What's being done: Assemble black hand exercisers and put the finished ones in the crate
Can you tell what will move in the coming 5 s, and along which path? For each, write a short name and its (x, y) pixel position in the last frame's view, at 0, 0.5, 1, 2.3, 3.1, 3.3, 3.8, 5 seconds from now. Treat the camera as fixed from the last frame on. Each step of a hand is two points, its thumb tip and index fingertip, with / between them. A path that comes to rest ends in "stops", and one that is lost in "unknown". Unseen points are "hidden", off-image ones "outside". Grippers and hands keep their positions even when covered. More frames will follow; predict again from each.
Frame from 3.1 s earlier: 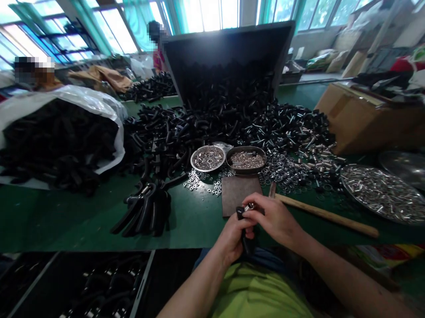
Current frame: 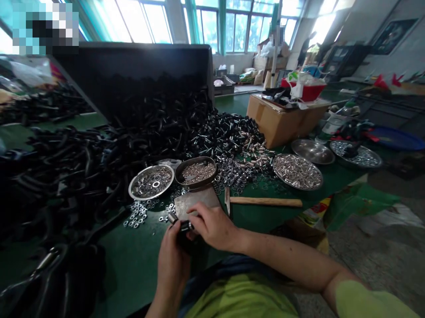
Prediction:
black exerciser handle: hidden hidden (173, 223) (196, 221) stops
small steel coil spring: hidden hidden (165, 208) (196, 206) stops
adjusting screw with black knob: (188, 226) (185, 222) (188, 213) hidden hidden hidden hidden hidden
right hand: (191, 218)/(188, 217) (188, 225)/(183, 216) (189, 209)/(188, 213) (161, 169)/(163, 170) unknown

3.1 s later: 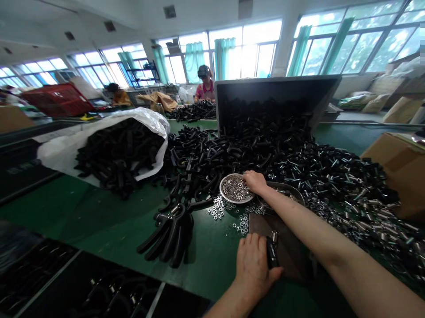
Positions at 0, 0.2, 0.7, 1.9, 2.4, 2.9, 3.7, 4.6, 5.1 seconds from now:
black exerciser handle: (272, 254) (271, 252) (271, 252) (274, 256) (264, 241) (262, 258) (272, 257) stops
wooden-handled hammer: (314, 265) (314, 265) (314, 265) (314, 265) (314, 265) (314, 265) (314, 265) (369, 304) (377, 306)
small steel coil spring: (275, 238) (274, 236) (275, 237) (276, 238) (275, 239) (264, 230) (281, 241) (279, 245) (282, 245)
left hand: (281, 271)/(267, 243) (281, 270)/(267, 243) (279, 270)/(267, 243) (277, 272)/(275, 238) (280, 251)/(267, 231) (249, 227)/(263, 237) (282, 276)/(278, 244) (277, 277)/(270, 246) (278, 277)/(269, 246)

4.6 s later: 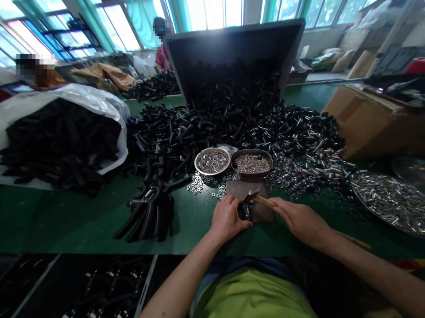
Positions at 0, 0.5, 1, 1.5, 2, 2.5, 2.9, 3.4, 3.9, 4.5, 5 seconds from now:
black exerciser handle: (244, 211) (244, 209) (255, 207) (265, 221) (258, 220) (258, 234) (253, 221) (251, 228) (247, 227) (250, 232) (255, 226)
black hooked exerciser handle: hidden hidden hidden hidden (220, 211) (237, 217) (228, 211) (228, 215) (225, 216) (229, 225) (235, 216)
wooden-handled hammer: (302, 220) (310, 220) (329, 225) stops
small steel coil spring: (250, 200) (253, 199) (257, 191) (256, 192) (248, 190) (246, 201) (240, 197) (240, 202) (236, 203) (245, 210) (248, 199)
adjusting screw with black knob: hidden hidden hidden hidden hidden hidden (260, 208) (254, 216) (254, 217) (260, 214) (264, 211)
left hand: (250, 223)/(243, 202) (250, 223)/(243, 202) (265, 218)/(251, 202) (187, 159)/(188, 155) (230, 202)/(224, 192) (260, 233)/(250, 214) (249, 214)/(234, 191) (250, 223)/(229, 191) (244, 223)/(225, 191) (250, 236)/(233, 202) (242, 199)/(237, 185)
right hand: (278, 206)/(268, 201) (289, 209)/(281, 200) (264, 204)/(259, 195) (258, 199)/(257, 201) (256, 194)/(251, 197) (252, 207)/(248, 212) (259, 212)/(258, 207) (257, 204)/(252, 204) (251, 204)/(241, 211) (239, 215)/(243, 220) (249, 192)/(251, 194)

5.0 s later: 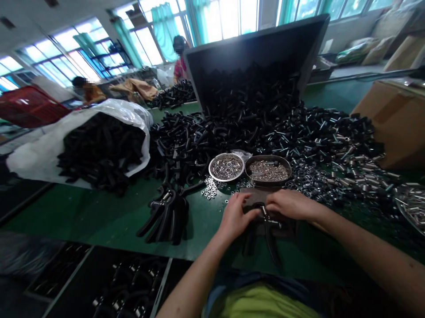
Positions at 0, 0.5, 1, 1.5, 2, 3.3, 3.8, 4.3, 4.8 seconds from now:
wooden-handled hammer: (372, 259) (372, 259) (372, 259) (372, 259) (372, 259) (372, 258) (348, 254) (367, 259) (350, 246)
left hand: (257, 211)/(252, 196) (219, 174)/(220, 172) (227, 156)/(229, 157) (227, 156)/(230, 155) (258, 213)/(258, 216) (258, 227)/(264, 216) (258, 232)/(262, 214) (255, 230)/(263, 217) (249, 228)/(251, 216)
right hand: (265, 204)/(267, 206) (231, 163)/(231, 158) (240, 157)/(238, 159) (264, 177)/(261, 177) (262, 198)/(263, 200) (329, 234)/(333, 231) (300, 221)/(285, 211) (322, 236)/(313, 220) (323, 231)/(305, 210)

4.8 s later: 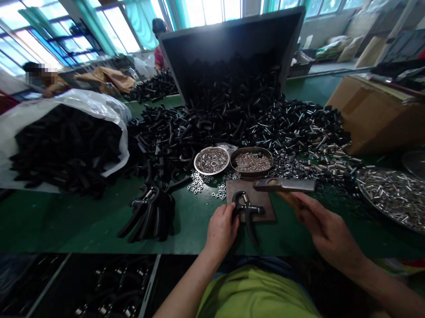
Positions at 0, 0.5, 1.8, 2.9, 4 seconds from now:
black exerciser handle: (250, 225) (248, 214) (241, 217) (241, 219) (244, 207)
black hooked exerciser handle: (234, 212) (238, 213) (260, 215) stops
wooden-handled hammer: (315, 221) (340, 231) (303, 208) (303, 208) (341, 223)
adjusting screw with black knob: (259, 210) (256, 197) (235, 201) hidden hidden
left hand: (234, 217)/(236, 206) (240, 214)/(243, 203) (245, 158)/(246, 157) (241, 198)/(239, 198) (250, 210)/(253, 203)
right hand: (297, 211)/(282, 195) (308, 216)/(299, 202) (263, 157)/(258, 156) (251, 190)/(249, 190) (312, 213)/(311, 210)

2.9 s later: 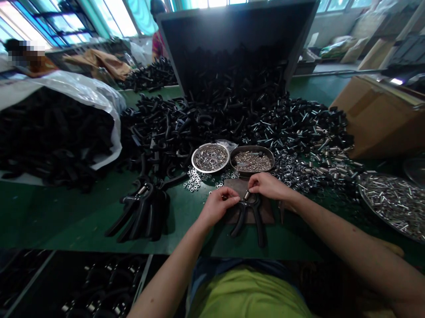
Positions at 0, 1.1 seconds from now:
black exerciser handle: (239, 220) (242, 208)
left hand: (241, 199)/(239, 199) (249, 212)/(253, 205)
right hand: (250, 191)/(249, 191) (312, 217)/(311, 213)

